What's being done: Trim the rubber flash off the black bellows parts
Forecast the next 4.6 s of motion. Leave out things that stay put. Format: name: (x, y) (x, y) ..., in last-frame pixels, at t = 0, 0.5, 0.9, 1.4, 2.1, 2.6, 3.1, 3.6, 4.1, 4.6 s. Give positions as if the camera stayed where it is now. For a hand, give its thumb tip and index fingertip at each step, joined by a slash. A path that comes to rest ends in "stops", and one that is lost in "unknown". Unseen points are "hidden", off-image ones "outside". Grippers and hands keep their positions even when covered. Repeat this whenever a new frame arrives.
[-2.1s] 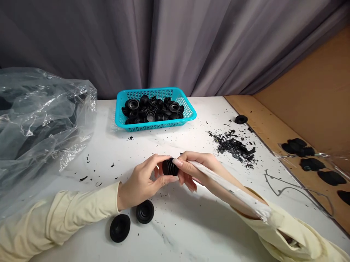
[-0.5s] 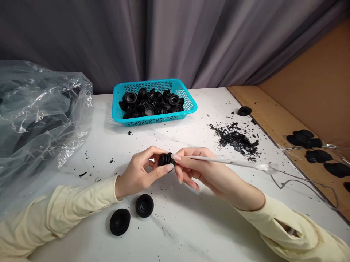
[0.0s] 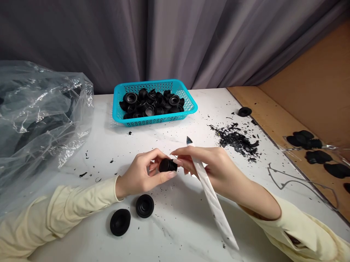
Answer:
long white-handled trimming knife: (212, 195) (202, 203) (198, 196) (255, 143) (218, 148) (219, 152) (222, 153) (226, 158) stops
left hand: (175, 174)/(170, 166) (175, 178)/(170, 171) (176, 177)/(170, 172) (174, 177)/(167, 173) stops
right hand: (176, 161)/(172, 161) (185, 169)/(173, 171) (187, 168)/(177, 172) (189, 139)/(174, 146) (175, 157)/(190, 167) (175, 160)/(196, 171) (175, 160)/(197, 169) (176, 162)/(189, 173) (175, 163)/(186, 173) (176, 161)/(189, 173)

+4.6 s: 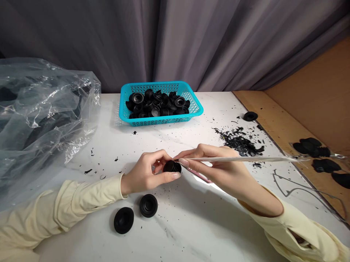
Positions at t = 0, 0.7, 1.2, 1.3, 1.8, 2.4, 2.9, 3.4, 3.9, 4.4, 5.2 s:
black rubber bellows part: (172, 167) (172, 159) (172, 160) (172, 160) (175, 146) (173, 154) (176, 158) (176, 159) (176, 159) (175, 159) (173, 164)
long white-handled trimming knife: (235, 159) (230, 144) (219, 145) (216, 145) (257, 174) (231, 147) (225, 140) (220, 141) (213, 141) (209, 142) (219, 139)
left hand: (179, 175)/(171, 170) (176, 170)/(174, 155) (176, 167)/(171, 162) (175, 167)/(171, 162) (176, 157)/(173, 145) (175, 163)/(176, 151) (175, 168)/(179, 154) (179, 167)/(177, 155) (177, 164)/(175, 156) (174, 162)/(174, 157) (174, 163)/(167, 166)
right hand: (183, 161)/(196, 174) (191, 158)/(209, 168) (186, 152)/(205, 160) (186, 152)/(203, 160) (189, 157)/(191, 166) (186, 154)/(207, 167) (186, 152)/(200, 162) (186, 149)/(202, 157) (185, 150)/(194, 157) stops

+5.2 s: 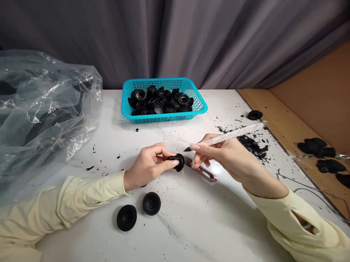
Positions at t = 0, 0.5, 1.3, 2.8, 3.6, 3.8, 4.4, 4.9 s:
long white-handled trimming knife: (225, 137) (236, 147) (237, 167) (229, 182) (266, 165) (257, 184) (246, 201) (246, 195)
left hand: (178, 161)/(171, 164) (179, 165)/(173, 165) (178, 164)/(170, 168) (176, 163)/(168, 166) (175, 155)/(172, 155) (171, 153)/(172, 154) (170, 153)/(174, 150) (173, 165)/(177, 151)
right hand: (189, 146)/(197, 154) (187, 158)/(199, 166) (185, 162)/(184, 169) (185, 162)/(178, 162) (206, 151)/(215, 162) (212, 160)/(212, 167) (216, 167)/(222, 184) (204, 174)/(205, 183)

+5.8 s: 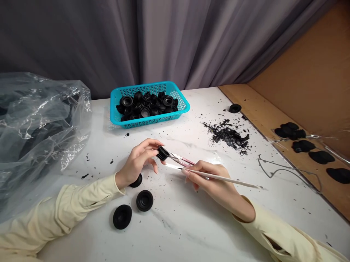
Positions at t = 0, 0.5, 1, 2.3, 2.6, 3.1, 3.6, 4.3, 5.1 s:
long white-handled trimming knife: (220, 178) (218, 179) (218, 181) (206, 132) (208, 131) (208, 128) (196, 132) (225, 146) (231, 167)
black rubber bellows part: (136, 180) (136, 180) (132, 186) (156, 149) (159, 152) (162, 150) (159, 153) (158, 167) (156, 169)
left hand: (159, 151)/(164, 147) (128, 114)/(129, 102) (124, 188)/(132, 186) (159, 160)/(158, 145) (163, 162)/(161, 148) (161, 160)/(163, 145) (157, 157)/(162, 152) (156, 163)/(153, 173) (155, 163)/(151, 175)
right hand: (184, 170)/(190, 180) (184, 171)/(189, 182) (184, 172)/(188, 181) (169, 142)/(185, 150) (170, 141)/(187, 150) (176, 138)/(190, 148) (172, 141)/(177, 151) (167, 157)/(189, 167) (166, 161)/(177, 172)

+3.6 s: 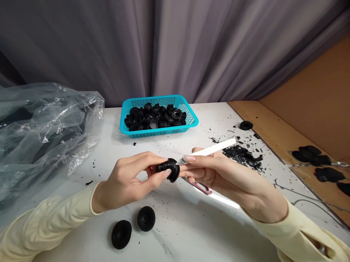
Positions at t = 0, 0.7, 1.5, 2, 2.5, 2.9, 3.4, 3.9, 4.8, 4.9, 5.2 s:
long white-handled trimming knife: (208, 151) (242, 172) (248, 197) (251, 198) (249, 178) (255, 190) (242, 182) (247, 190) (247, 198) (248, 197) (246, 195)
black rubber bellows part: (169, 170) (167, 184) (165, 185) (168, 188) (167, 185) (167, 182) (166, 186) stops
left hand: (166, 172)/(171, 168) (164, 179)/(161, 189) (163, 178)/(158, 191) (165, 182)/(160, 193) (164, 180)/(160, 190) (166, 178)/(160, 185) (167, 182)/(159, 188) (167, 183)/(158, 188) (169, 181)/(158, 186) stops
right hand: (183, 158)/(187, 169) (177, 175)/(200, 189) (175, 178)/(186, 192) (176, 173)/(181, 182) (177, 175)/(198, 189) (177, 179)/(191, 193) (176, 179)/(193, 194) (177, 180)/(186, 191) (176, 178)/(194, 195) (177, 177)/(196, 195) (175, 179)/(187, 193)

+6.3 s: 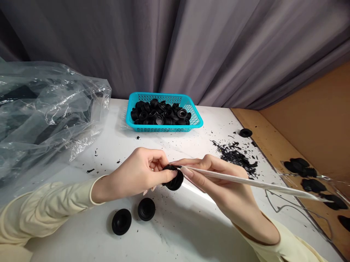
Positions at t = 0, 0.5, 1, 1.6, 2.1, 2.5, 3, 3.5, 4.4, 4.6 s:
long white-handled trimming knife: (249, 182) (251, 181) (262, 169) (233, 149) (219, 155) (222, 155) (238, 156) (214, 189) (229, 196) (229, 194)
black rubber bellows part: (173, 178) (174, 178) (173, 177) (174, 168) (174, 168) (173, 165) (176, 163) (179, 175) (183, 181) (182, 181)
left hand: (176, 173)/(165, 177) (176, 174)/(166, 178) (176, 171)/(165, 176) (173, 166)/(171, 170) (171, 165)/(171, 170) (170, 162)/(172, 165) (173, 175)/(181, 159) (186, 184)/(182, 169) (183, 189)/(182, 176) (185, 187)/(181, 176)
right hand: (185, 170)/(198, 185) (185, 168)/(203, 184) (193, 153)/(210, 172) (198, 152)/(213, 164) (192, 160)/(209, 169) (192, 158)/(210, 168) (195, 162)/(212, 173) (203, 165)/(196, 161) (192, 177)/(189, 187) (190, 178)/(190, 187)

